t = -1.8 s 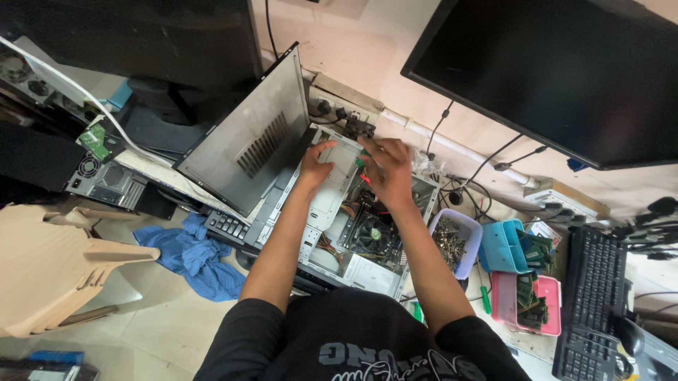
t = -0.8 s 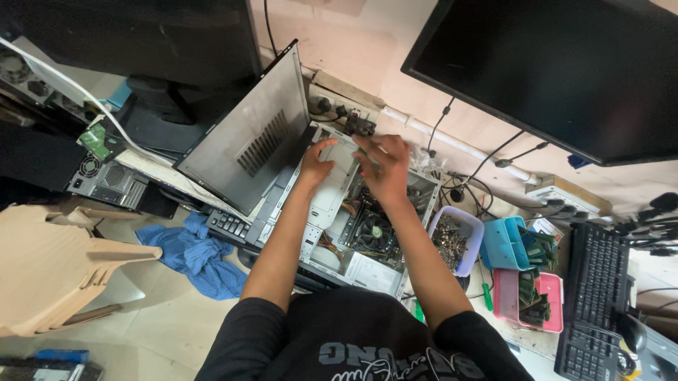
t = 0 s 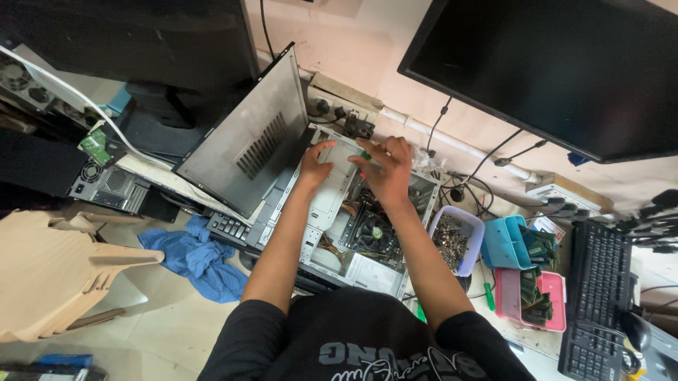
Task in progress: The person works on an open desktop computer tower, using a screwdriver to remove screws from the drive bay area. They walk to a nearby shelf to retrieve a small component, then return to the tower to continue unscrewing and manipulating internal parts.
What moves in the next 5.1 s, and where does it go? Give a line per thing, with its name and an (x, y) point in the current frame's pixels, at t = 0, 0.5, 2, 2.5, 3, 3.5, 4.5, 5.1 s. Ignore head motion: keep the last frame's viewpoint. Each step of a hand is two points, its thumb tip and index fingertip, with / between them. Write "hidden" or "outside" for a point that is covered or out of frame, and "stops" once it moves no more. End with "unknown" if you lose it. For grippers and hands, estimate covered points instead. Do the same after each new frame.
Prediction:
green-handled long screwdriver: (363, 160) (366, 158) (496, 200) (494, 301) (455, 274) (447, 272) (447, 267) (456, 277)
left hand: (333, 166)/(337, 142) (330, 158)/(329, 134) (334, 159)/(323, 145) (332, 163)/(322, 152) stops
right hand: (355, 158)/(357, 137) (367, 155)/(367, 130) (515, 193)/(530, 181) (480, 285)/(484, 283) (450, 272)/(448, 269) (442, 272)/(440, 267) (441, 267)/(439, 262) (447, 276)/(447, 274)

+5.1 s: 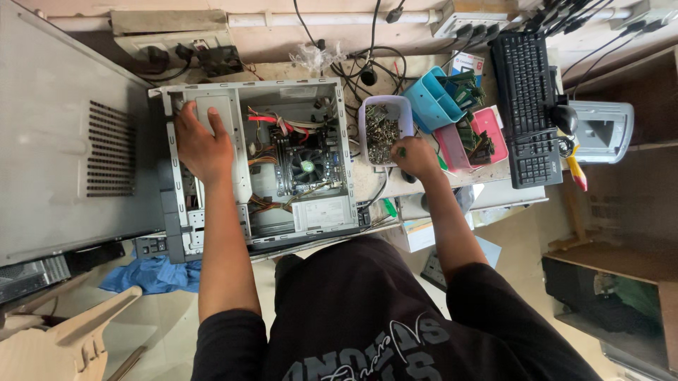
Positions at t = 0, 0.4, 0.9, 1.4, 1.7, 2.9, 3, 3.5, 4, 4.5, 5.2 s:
green-handled long screwdriver: (402, 152) (393, 136) (383, 130) (405, 125) (398, 126) (391, 128) (385, 131) (388, 126) (392, 120) (416, 122) (414, 184)
left hand: (211, 108)/(193, 103) (211, 107)/(192, 103) (210, 108)/(193, 102) (210, 108)/(193, 103) (210, 109)/(192, 103) (209, 108)/(192, 103) (209, 108)/(192, 103) (209, 108)/(191, 102) (224, 116)/(226, 103) (361, 121)/(385, 111) (361, 133)/(390, 117)
right hand: (393, 156)/(393, 154) (389, 137)/(386, 134) (381, 131)/(383, 123) (397, 128)/(396, 125) (389, 130)/(388, 126) (390, 131)/(384, 123) (385, 133)/(380, 122) (375, 130)/(377, 127) (383, 128)/(381, 126) (400, 132)/(398, 128) (396, 156)/(389, 143)

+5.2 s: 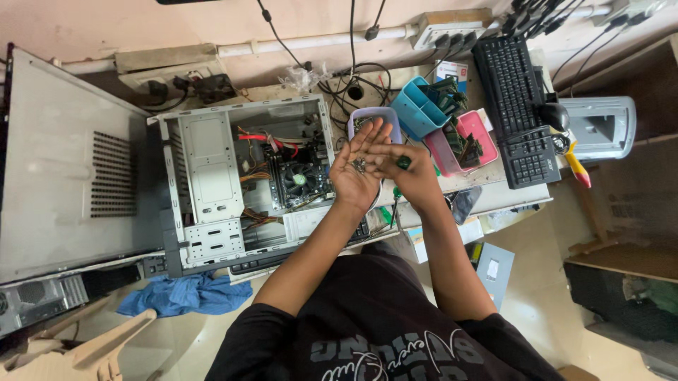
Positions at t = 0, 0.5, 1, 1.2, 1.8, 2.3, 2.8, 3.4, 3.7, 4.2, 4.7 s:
green-handled long screwdriver: (398, 187) (392, 195) (397, 195) (395, 193) (417, 185) (401, 203) (400, 202) (403, 196) (406, 193) stops
handful of small metal screws: (358, 165) (364, 171) (367, 170) (367, 170) (365, 169) (366, 168) (366, 170) stops
left hand: (345, 142)/(371, 125) (348, 144)/(378, 125) (349, 144)/(380, 125) (348, 143)/(379, 125) (345, 141)/(378, 119) (345, 142)/(380, 118) (346, 143)/(381, 120) (348, 143)/(385, 121) stops
right hand: (378, 161)/(370, 149) (383, 166)/(374, 152) (396, 166)/(386, 146) (397, 162)/(389, 144) (389, 173)/(387, 165) (377, 198)/(370, 182) (374, 199)/(369, 178) (378, 193)/(375, 168) (381, 185)/(379, 161) (381, 180)/(376, 164) (384, 180)/(377, 166)

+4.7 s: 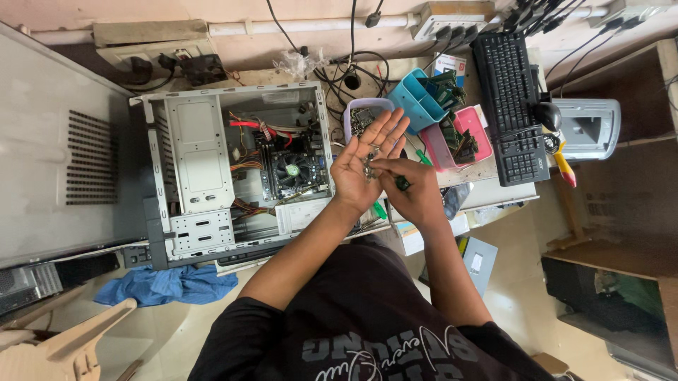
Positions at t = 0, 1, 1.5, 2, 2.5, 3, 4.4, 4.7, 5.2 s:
green-handled long screwdriver: (402, 184) (404, 173) (395, 178) (403, 183) (406, 176) (403, 178) (437, 191) (436, 196) (434, 202)
left hand: (352, 135)/(388, 113) (353, 133)/(389, 112) (355, 135)/(392, 114) (352, 133)/(387, 112) (349, 130)/(385, 109) (350, 131)/(386, 109) (388, 135)/(385, 120) (383, 155)/(380, 135) (383, 136)/(383, 135)
right hand: (383, 174)/(376, 159) (382, 164)/(377, 153) (379, 162)/(379, 157) (392, 154)/(386, 154) (381, 168)/(381, 156) (377, 171)/(376, 154) (418, 176)/(420, 173) (418, 182)/(420, 179) (416, 188)/(417, 184)

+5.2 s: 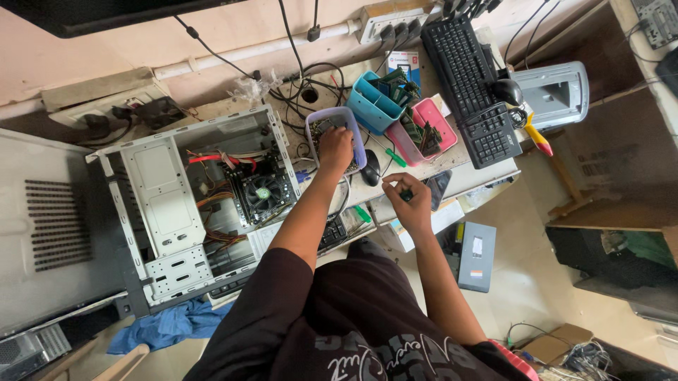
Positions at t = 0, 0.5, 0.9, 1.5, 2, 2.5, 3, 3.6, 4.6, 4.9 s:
green-handled long screwdriver: (406, 196) (412, 194) (384, 163) (305, 171) (293, 172) (275, 169) (255, 141) (255, 133) (197, 100) (142, 103)
single small metal screw: hidden hidden hidden (241, 198) (234, 201) (223, 198) (201, 191) (209, 167) (158, 140) (117, 145)
left hand: (351, 139)/(350, 138) (357, 138)/(351, 131) (304, 141)/(313, 156) (230, 193)/(250, 193) (228, 198)/(244, 199) (222, 192)/(235, 195) (193, 193)/(200, 191) (192, 178)/(201, 170) (147, 166)/(135, 161) (148, 166)/(138, 162)
right hand: (385, 185)/(386, 181) (392, 186)/(392, 182) (382, 169)/(401, 149) (329, 166)/(364, 124) (314, 166)/(348, 127) (294, 162)/(322, 123) (258, 135)/(286, 92) (264, 121)/(274, 100) (197, 90)/(217, 58) (142, 99)/(138, 66)

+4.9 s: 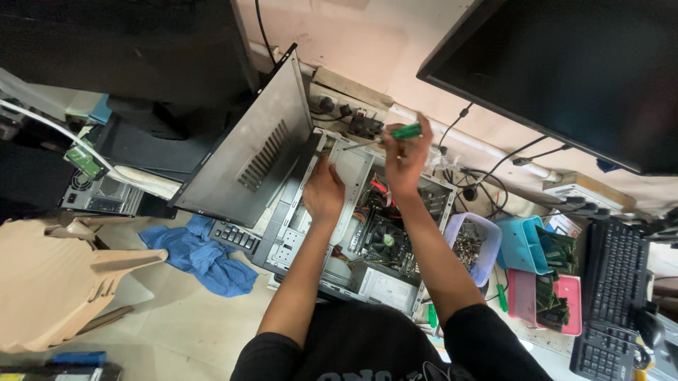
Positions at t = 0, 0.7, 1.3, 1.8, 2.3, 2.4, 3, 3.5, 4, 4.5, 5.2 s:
green-handled long screwdriver: (387, 138) (360, 129) (351, 128) (345, 132) (346, 129) (346, 131) (345, 132) (348, 126) (348, 131) (344, 130) (342, 130)
right hand: (387, 135)/(412, 118) (358, 127)/(377, 99) (349, 126)/(360, 95) (343, 125)/(343, 103) (351, 128)/(345, 104) (352, 128)/(346, 103) (346, 125)/(344, 100) (345, 128)/(348, 107) (348, 129)/(348, 107) (342, 120)/(344, 97) (341, 123)/(345, 97)

